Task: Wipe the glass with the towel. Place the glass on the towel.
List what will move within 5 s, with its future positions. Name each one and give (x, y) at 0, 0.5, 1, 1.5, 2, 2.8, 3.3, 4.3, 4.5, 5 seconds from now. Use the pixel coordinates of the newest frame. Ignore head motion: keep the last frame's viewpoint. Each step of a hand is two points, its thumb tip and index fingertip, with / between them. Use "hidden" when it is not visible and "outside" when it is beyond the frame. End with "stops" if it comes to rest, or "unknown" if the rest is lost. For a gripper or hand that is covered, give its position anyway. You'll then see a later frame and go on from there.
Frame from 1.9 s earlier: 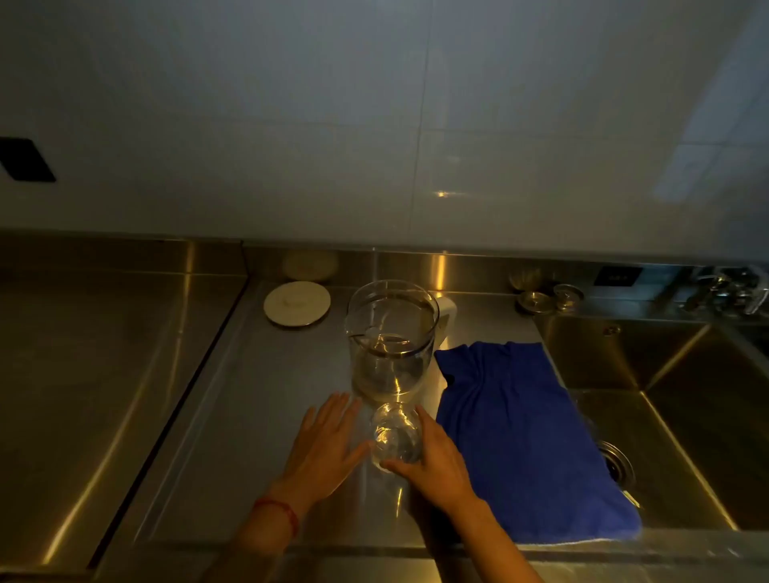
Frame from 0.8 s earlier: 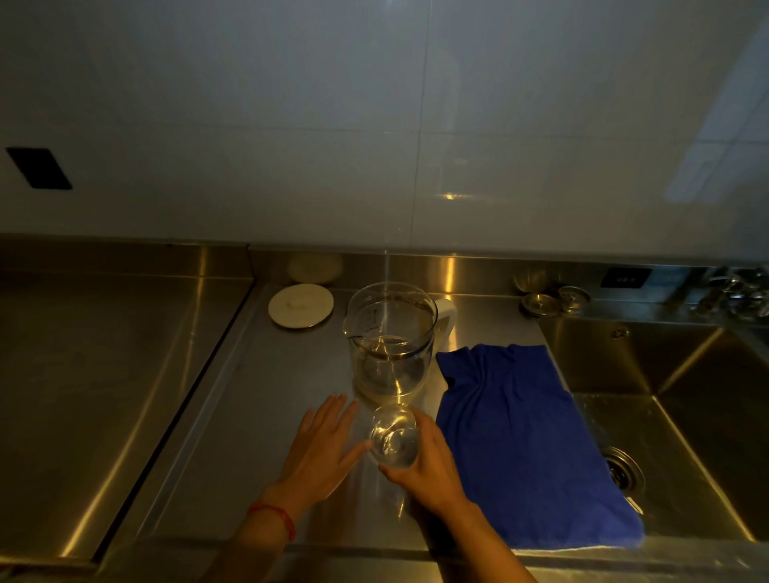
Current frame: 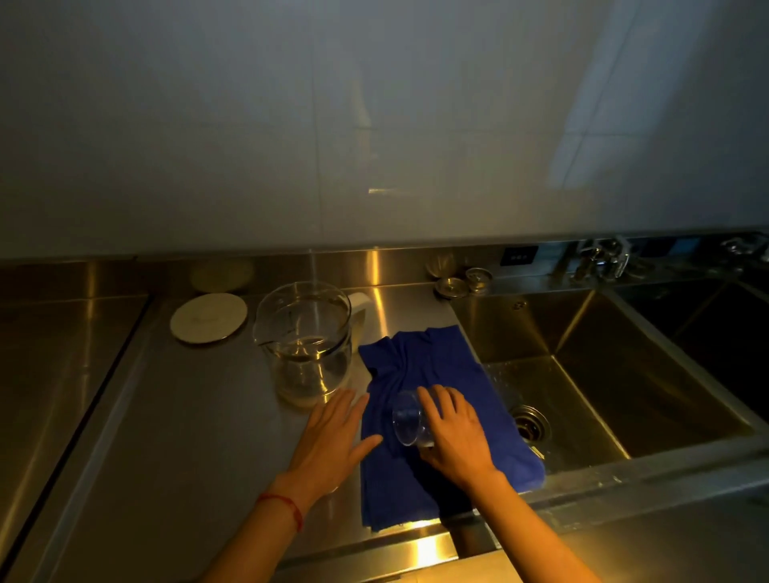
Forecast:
small clear drinking glass: (415, 418) (451, 409) (452, 399) (452, 397) (432, 402) (422, 410) stops
left hand: (380, 437)/(366, 384) (422, 434)/(406, 383) (422, 429)/(402, 384) (382, 442)/(358, 413) (362, 463)/(351, 424) (361, 457)/(345, 421) (318, 430)/(312, 388) (300, 386)/(267, 365) (305, 369)/(259, 350) (316, 358)/(273, 375)
right hand: (414, 468)/(419, 398) (458, 445)/(447, 393) (445, 436)/(436, 394) (449, 439)/(425, 396) (442, 449)/(414, 421) (380, 445)/(370, 415) (353, 374)/(357, 349) (372, 313)/(378, 295) (367, 311)/(375, 294) (363, 313)/(362, 303)

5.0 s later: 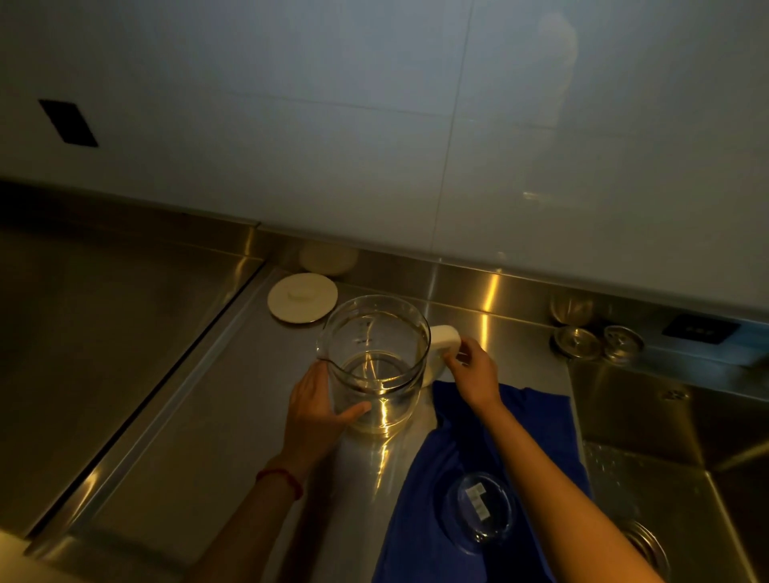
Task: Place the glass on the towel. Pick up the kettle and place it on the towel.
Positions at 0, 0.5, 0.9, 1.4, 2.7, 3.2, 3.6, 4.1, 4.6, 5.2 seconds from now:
glass kettle with white handle and base: (376, 363) (378, 361) (398, 342) (468, 349) (556, 405) (568, 417) (574, 416) (567, 407) (570, 405) (584, 417)
left hand: (371, 395)/(330, 388) (384, 400)/(340, 358) (392, 386)/(351, 329) (457, 388)/(429, 323) (586, 349)/(585, 292) (612, 373)/(628, 327) (616, 371)/(643, 325) (570, 387)/(605, 347) (550, 372)/(591, 331) (580, 368)/(614, 337)
right hand: (446, 352)/(449, 338) (448, 346)/(451, 332) (474, 335)/(481, 316) (556, 357)/(570, 339) (629, 365)/(650, 349) (610, 384)/(638, 368) (614, 380)/(641, 359) (637, 387)/(660, 366) (626, 379)/(647, 356) (640, 368)/(646, 343)

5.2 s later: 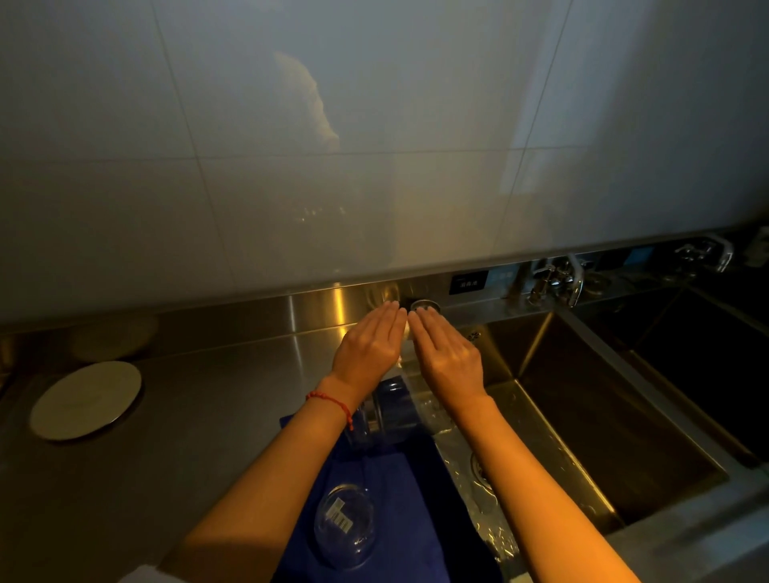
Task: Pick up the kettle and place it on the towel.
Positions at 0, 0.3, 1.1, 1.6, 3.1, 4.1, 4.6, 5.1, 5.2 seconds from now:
glass kettle with white handle and base: (396, 391) (400, 392) (394, 389) (397, 389) (379, 390) (368, 397) stops
left hand: (386, 350)/(397, 316) (387, 351)/(393, 316) (393, 344)/(400, 313) (397, 352)/(403, 317) (326, 406)/(315, 370) (321, 400)/(317, 375) (333, 409)/(326, 376) (327, 423)/(321, 378) (329, 427)/(321, 380)
right hand: (417, 334)/(415, 312) (428, 342)/(432, 314) (413, 338)/(421, 307) (422, 334)/(425, 320) (335, 409)/(320, 369) (322, 396)/(323, 370) (336, 405)/(349, 383) (341, 419)/(356, 386) (344, 422)/(359, 388)

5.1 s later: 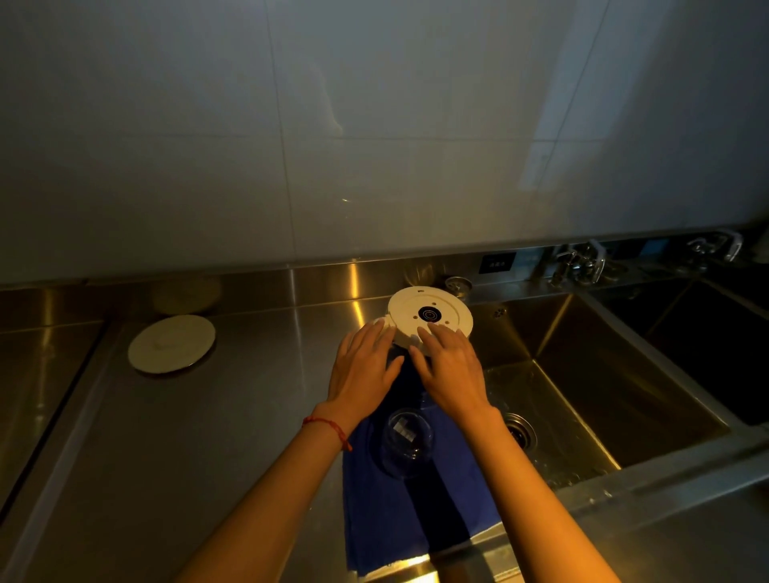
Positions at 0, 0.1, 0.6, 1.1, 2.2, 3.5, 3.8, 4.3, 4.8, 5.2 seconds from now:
small clear drinking glass: (406, 441) (406, 441) (406, 441) (406, 441) (406, 441) (406, 441) (406, 441) (402, 435) (385, 437) (379, 442)
left hand: (399, 350)/(392, 317) (402, 352)/(393, 317) (424, 374)/(407, 338) (417, 409)/(400, 372) (377, 450)/(359, 417) (342, 518)/(326, 471) (343, 517)/(326, 468) (354, 517)/(325, 470) (344, 516)/(326, 468) (345, 516)/(327, 469)
right hand: (411, 347)/(419, 325) (414, 348)/(422, 326) (444, 373)/(448, 351) (444, 403)/(444, 370) (415, 433)/(416, 398) (386, 450)/(383, 402) (392, 463)/(379, 400) (406, 460)/(379, 406) (391, 472)/(378, 416) (391, 498)/(385, 429)

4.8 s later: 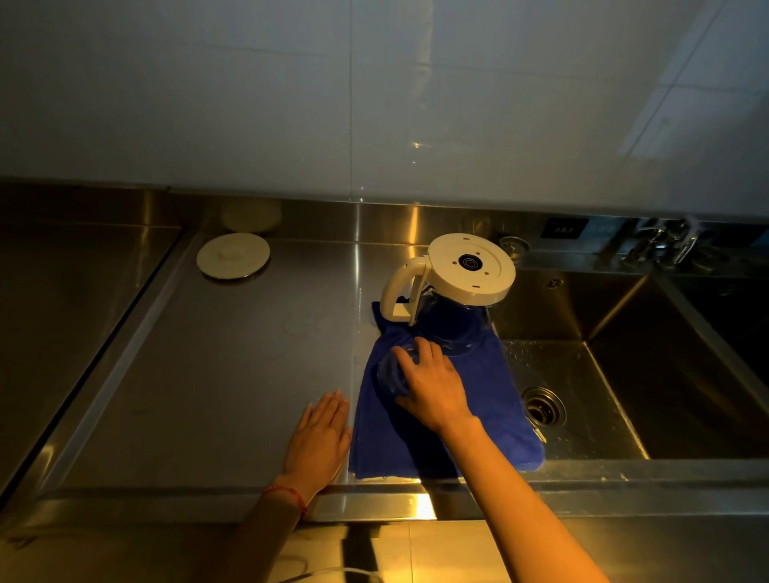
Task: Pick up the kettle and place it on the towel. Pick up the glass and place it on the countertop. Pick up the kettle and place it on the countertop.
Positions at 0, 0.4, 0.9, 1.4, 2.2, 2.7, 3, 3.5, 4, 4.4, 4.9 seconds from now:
small clear drinking glass: (402, 370) (396, 373) (416, 384) (376, 367) (338, 345) stops
left hand: (351, 426)/(345, 386) (352, 426)/(346, 388) (352, 426)/(345, 390) (355, 421)/(346, 387) (345, 421)/(339, 388) (344, 420)/(340, 385) (347, 420)/(340, 385) (346, 420)/(339, 384) (357, 392)/(358, 375) (389, 323)/(383, 302) (403, 285)/(396, 258)
right hand: (402, 402)/(399, 350) (398, 424)/(404, 363) (433, 417)/(433, 370) (380, 410)/(390, 351) (323, 370)/(352, 324) (324, 379)/(353, 334) (325, 387)/(356, 334) (349, 358)/(371, 324) (375, 337)/(381, 313) (410, 302)/(412, 277) (415, 285)/(415, 257)

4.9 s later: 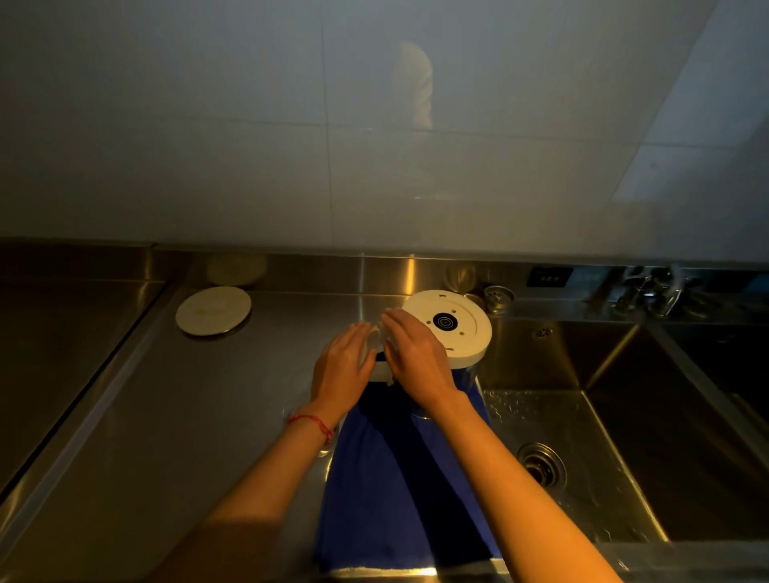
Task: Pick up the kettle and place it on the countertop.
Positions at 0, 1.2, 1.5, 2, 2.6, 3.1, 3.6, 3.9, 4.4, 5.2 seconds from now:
glass kettle with white handle and base: (437, 351) (438, 351) (450, 349) (467, 348) (486, 351) (489, 357) (456, 350) (437, 350) (401, 348) (359, 340)
left hand: (373, 348)/(367, 318) (387, 342)/(382, 316) (399, 347)/(392, 312) (422, 343)/(420, 305) (457, 336)/(460, 300) (467, 332)/(483, 291) (451, 325)/(476, 291) (435, 321)/(459, 290) (398, 318)/(410, 279) (372, 316)/(385, 277)
right hand: (386, 348)/(385, 318) (388, 358)/(384, 324) (409, 347)/(405, 314) (446, 331)/(445, 301) (476, 321)/(478, 295) (516, 322)/(526, 298) (489, 321)/(498, 295) (461, 312)/(467, 290) (425, 320)/(436, 298) (386, 313)/(398, 290)

